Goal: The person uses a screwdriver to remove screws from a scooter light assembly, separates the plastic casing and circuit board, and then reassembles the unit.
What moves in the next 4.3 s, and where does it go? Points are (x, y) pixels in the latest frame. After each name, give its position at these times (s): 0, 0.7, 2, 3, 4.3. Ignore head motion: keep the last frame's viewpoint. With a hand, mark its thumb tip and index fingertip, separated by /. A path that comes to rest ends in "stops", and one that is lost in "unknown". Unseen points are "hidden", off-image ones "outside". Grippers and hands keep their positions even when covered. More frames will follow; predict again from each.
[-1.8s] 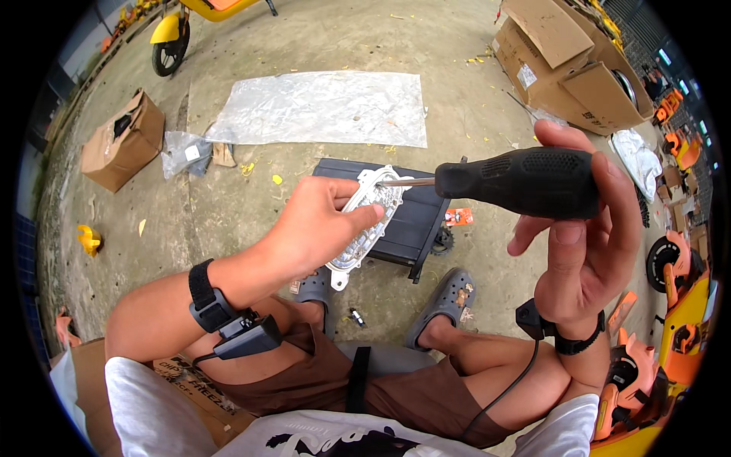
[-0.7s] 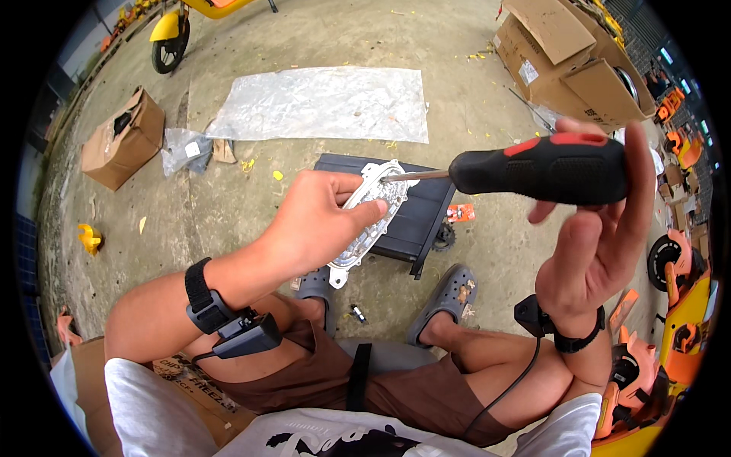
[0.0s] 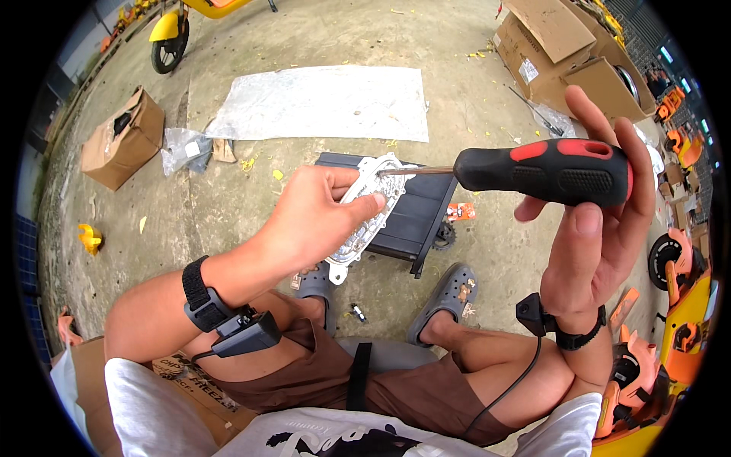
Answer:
right hand: (598, 223)/(623, 98) (570, 206)/(627, 108) (571, 209)/(654, 116) (621, 234)/(655, 134) (604, 251)/(644, 158)

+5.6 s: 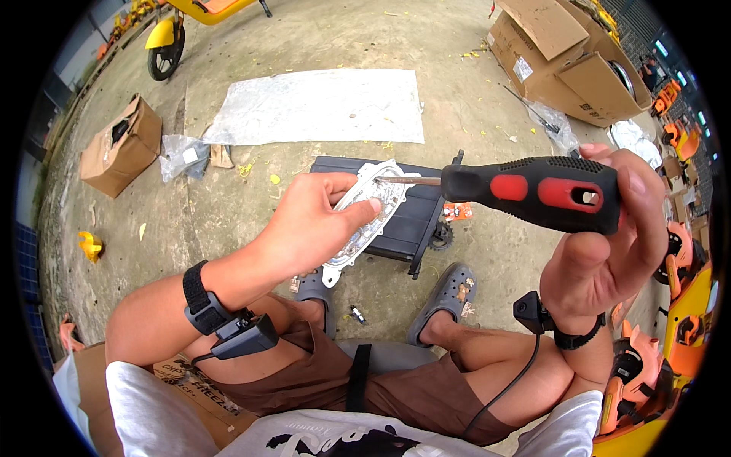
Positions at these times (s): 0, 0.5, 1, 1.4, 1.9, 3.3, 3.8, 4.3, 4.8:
black and red screwdriver: (511, 189) (505, 179) (505, 175) (507, 184) (504, 189) (502, 186) (497, 194) (494, 196) (494, 190)
right hand: (601, 262)/(635, 154) (602, 238)/(632, 160) (588, 233)/(628, 163) (589, 245)/(637, 170) (586, 261)/(611, 150) (579, 259)/(609, 148) (582, 259)/(601, 158) (554, 259)/(606, 154) (563, 250)/(602, 154)

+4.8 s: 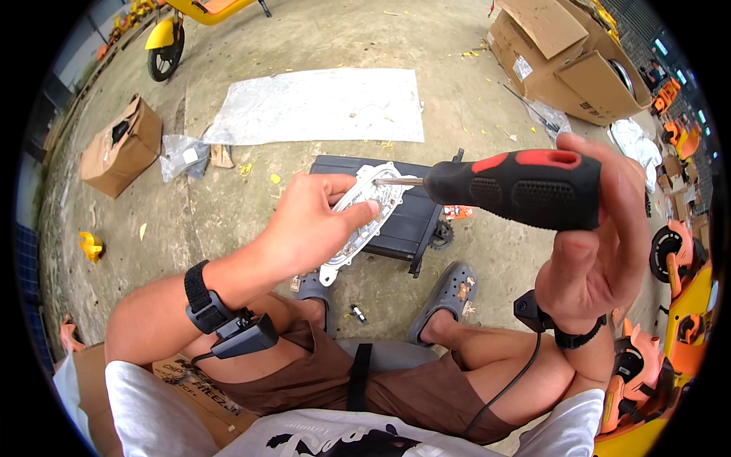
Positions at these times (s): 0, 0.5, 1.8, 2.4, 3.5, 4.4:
black and red screwdriver: (493, 186) (503, 180) (492, 189) (478, 187) (411, 182) (404, 188)
white oval scooter light assembly: (363, 219) (361, 215) (354, 208) (349, 207) (318, 149) (315, 154)
left hand: (369, 210)/(371, 205) (368, 208)/(372, 202) (366, 197)/(371, 189) (361, 196)/(365, 192) (319, 141)/(327, 127) (316, 143)/(326, 130)
right hand: (563, 246)/(601, 149) (571, 242)/(605, 141) (546, 248)/(589, 138) (524, 245)/(566, 124) (449, 168)/(446, 159) (428, 178)/(426, 171)

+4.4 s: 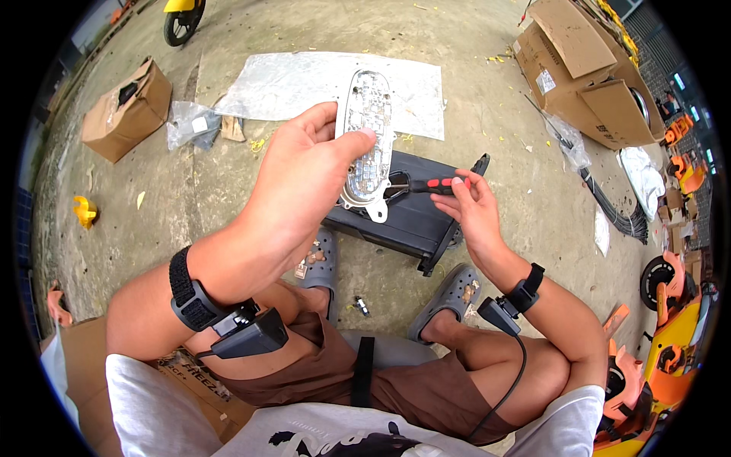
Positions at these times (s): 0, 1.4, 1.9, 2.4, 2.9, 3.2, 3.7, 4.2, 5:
black and red screwdriver: (431, 186) (491, 138) (483, 142) (481, 144) (482, 143) (482, 142) (513, 138) (517, 145) (510, 147)
white oval scooter light assembly: (367, 142) (351, 159) (355, 164) (355, 164) (360, 165) stops
left hand: (374, 130)/(380, 118) (350, 143)/(359, 137) (351, 145)/(367, 144) (351, 144)/(368, 141) (357, 145)/(375, 142) (364, 147)/(382, 143) (365, 144)/(379, 148) (371, 141)/(383, 144) (371, 142)/(381, 147)
right hand: (457, 180)/(454, 172) (574, 163)/(554, 141) (569, 165)/(549, 143) (568, 165)/(548, 143) (569, 162)/(547, 143) (568, 161)/(547, 143) (604, 169)/(585, 142) (612, 182)/(603, 144) (605, 186)/(595, 146)

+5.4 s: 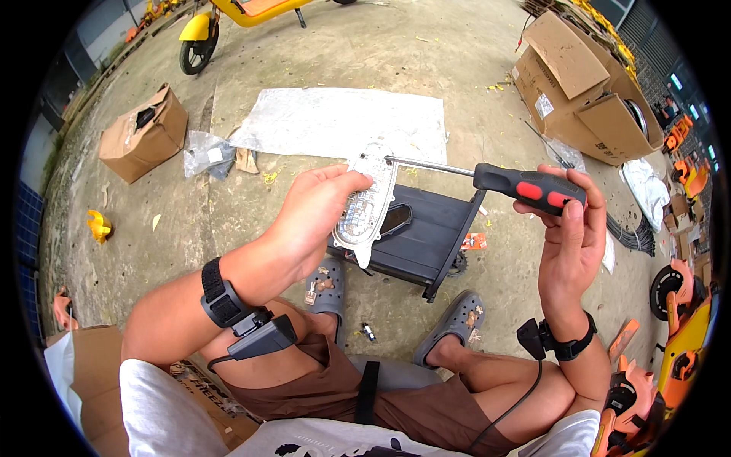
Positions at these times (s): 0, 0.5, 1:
black and red screwdriver: (488, 177) (485, 173) (507, 184)
right hand: (577, 205)/(569, 169) (575, 207)/(569, 167) (602, 222)/(600, 169)

